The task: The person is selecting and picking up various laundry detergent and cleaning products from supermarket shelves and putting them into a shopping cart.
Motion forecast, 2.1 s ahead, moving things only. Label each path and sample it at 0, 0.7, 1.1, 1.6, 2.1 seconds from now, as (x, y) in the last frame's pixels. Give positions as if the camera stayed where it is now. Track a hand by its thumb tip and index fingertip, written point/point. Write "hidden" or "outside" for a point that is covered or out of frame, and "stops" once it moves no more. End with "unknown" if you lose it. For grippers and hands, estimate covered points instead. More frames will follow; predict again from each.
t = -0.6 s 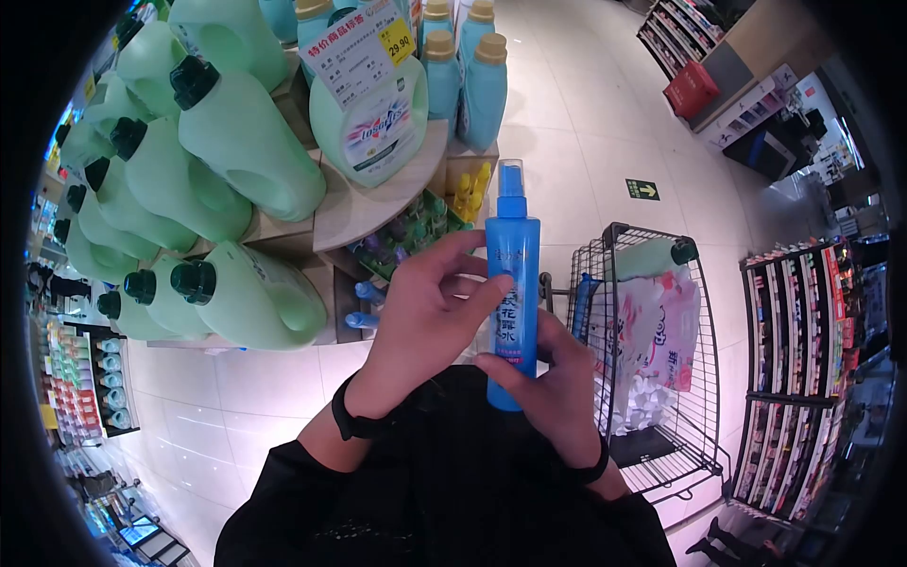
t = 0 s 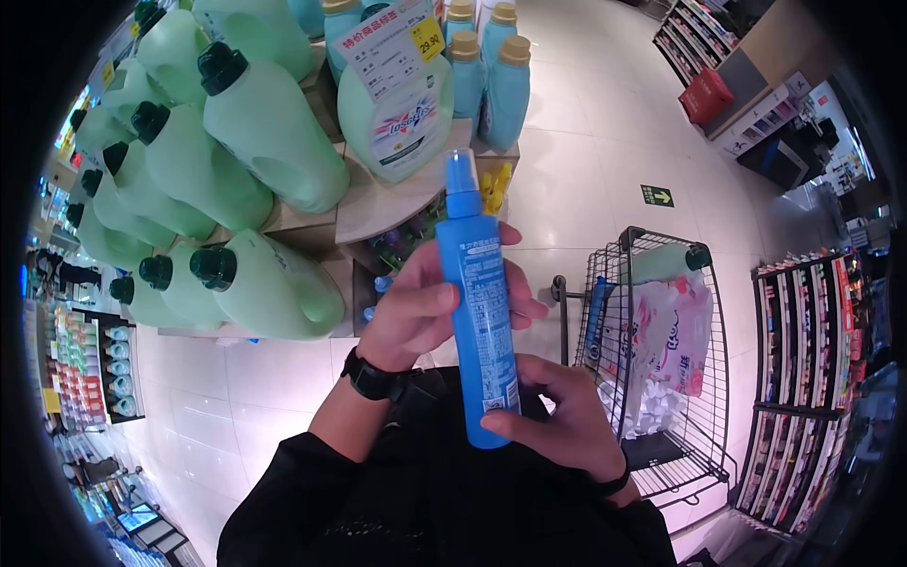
left hand: (450, 293)/(520, 231) (489, 253)/(478, 230) (484, 251)/(473, 219) (462, 256)/(455, 228) (468, 267)/(471, 238)
right hand: (484, 418)/(490, 371) (529, 383)/(457, 357) (538, 377)/(462, 353) (550, 376)/(484, 354) (518, 386)/(472, 350)

